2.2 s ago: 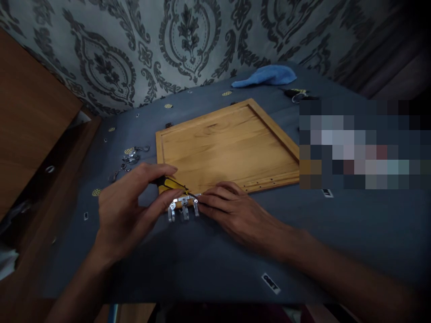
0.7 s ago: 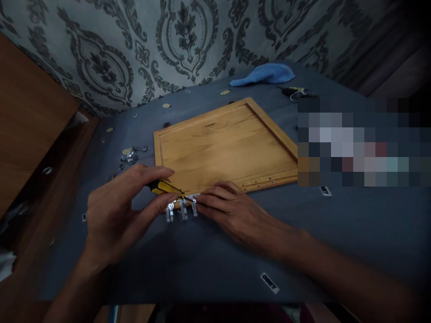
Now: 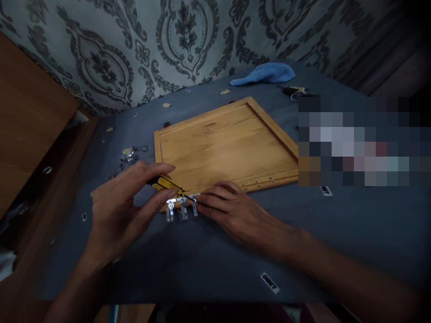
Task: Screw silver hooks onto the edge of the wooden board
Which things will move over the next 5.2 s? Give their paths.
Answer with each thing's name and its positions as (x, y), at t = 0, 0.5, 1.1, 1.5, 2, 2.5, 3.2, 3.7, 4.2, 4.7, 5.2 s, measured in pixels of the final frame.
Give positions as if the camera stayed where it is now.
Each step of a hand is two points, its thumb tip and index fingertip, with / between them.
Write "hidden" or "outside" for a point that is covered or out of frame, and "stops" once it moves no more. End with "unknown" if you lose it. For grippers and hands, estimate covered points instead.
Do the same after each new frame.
left hand: (175, 187)/(177, 170) (179, 192)/(200, 166) (169, 189)/(190, 163) (172, 190)/(191, 163) (168, 193)/(190, 168) (165, 191)/(187, 167) (175, 192)/(192, 168) (179, 194)/(190, 176) (176, 190)/(186, 175) (172, 187)/(181, 172) (175, 187)/(186, 176)

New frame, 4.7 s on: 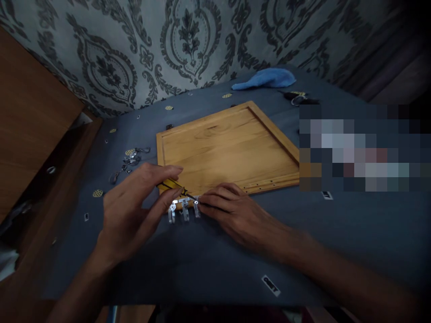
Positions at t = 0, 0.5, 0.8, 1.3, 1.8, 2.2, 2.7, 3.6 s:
yellow-handled screwdriver: (179, 188) (181, 189) (181, 189) (178, 229) (174, 284) (178, 173) (187, 176) (186, 178)
right hand: (209, 214)/(194, 212) (209, 214)/(192, 212) (209, 213)/(194, 211) (222, 197)/(201, 195) (223, 192)/(204, 191) (219, 194)/(201, 193) (218, 191)/(205, 189) (218, 193)/(207, 188)

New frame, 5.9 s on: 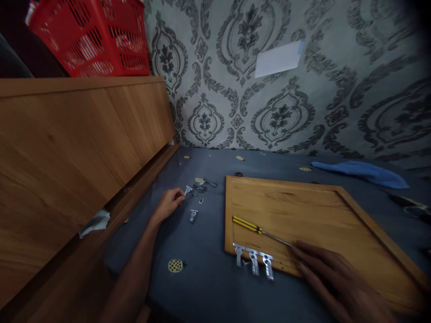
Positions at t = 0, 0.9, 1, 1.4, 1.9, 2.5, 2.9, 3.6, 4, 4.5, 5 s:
silver metal hook: hidden (265, 272) (267, 275) (270, 318) (296, 306) (292, 270) (289, 270) (288, 270) (287, 269) (287, 271) (205, 220)
right hand: (301, 269)/(287, 251) (260, 271)/(251, 278) (260, 278)/(255, 293) (270, 307)/outside (300, 321)/outside (291, 275)/(298, 304) (289, 276)/(297, 303) (285, 274)/(295, 304) (285, 274)/(292, 302) (284, 281)/(285, 305) (203, 227)/(207, 235)

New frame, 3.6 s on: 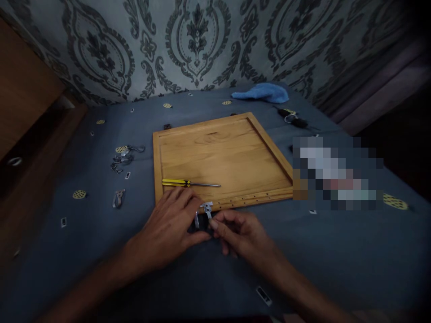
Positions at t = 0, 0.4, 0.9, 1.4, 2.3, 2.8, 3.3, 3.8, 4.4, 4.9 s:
silver metal hook: (208, 211) (208, 210) (207, 215) (127, 201) (175, 260) (217, 212) (209, 212) stops
silver metal hook: (119, 198) (119, 198) (118, 195) (118, 192) (126, 207) stops
left hand: (209, 236)/(203, 211) (208, 236)/(203, 210) (152, 189)/(159, 186) (117, 192)/(114, 201) (183, 259)/(171, 258) (195, 217)/(199, 207) (209, 235)/(205, 210) (212, 232)/(205, 212) stops
right hand: (203, 220)/(214, 237) (203, 220)/(212, 236) (199, 231)/(205, 245) (121, 212)/(123, 221) (170, 270)/(167, 283) (216, 226)/(219, 236) (210, 224)/(216, 236) (208, 224)/(214, 236) stops

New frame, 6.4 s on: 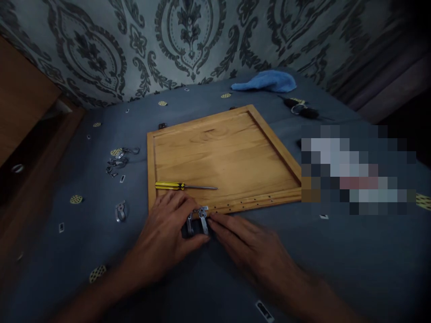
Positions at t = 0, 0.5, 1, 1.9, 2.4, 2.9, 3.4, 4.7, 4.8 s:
left hand: (202, 232)/(200, 218) (203, 232)/(200, 219) (204, 232)/(202, 218) (196, 233)/(194, 211) (203, 234)/(200, 213) (205, 232)/(199, 213) (205, 232)/(201, 214) (204, 234)/(197, 216) (205, 233)/(198, 216)

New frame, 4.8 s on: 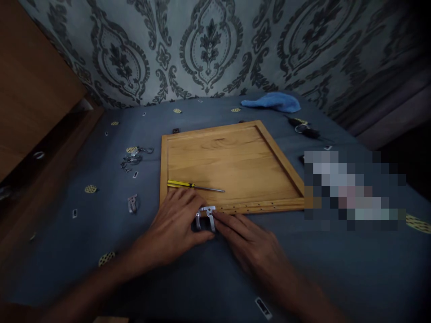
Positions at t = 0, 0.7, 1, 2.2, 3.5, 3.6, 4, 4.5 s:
silver metal hook: (211, 216) (214, 216) (221, 216) (225, 216) stops
left hand: (211, 231)/(206, 214) (214, 230)/(211, 215) (222, 231)/(218, 215) (221, 229)/(222, 203) (131, 195)/(132, 193) (129, 194)/(132, 193) (137, 208)/(134, 198) (138, 218)/(131, 203)
right hand: (230, 234)/(209, 222) (231, 234)/(212, 225) (240, 234)/(217, 221) (245, 232)/(221, 223) (243, 231)/(220, 222) (243, 230)/(220, 222) (245, 229)/(219, 220) (248, 227)/(225, 216)

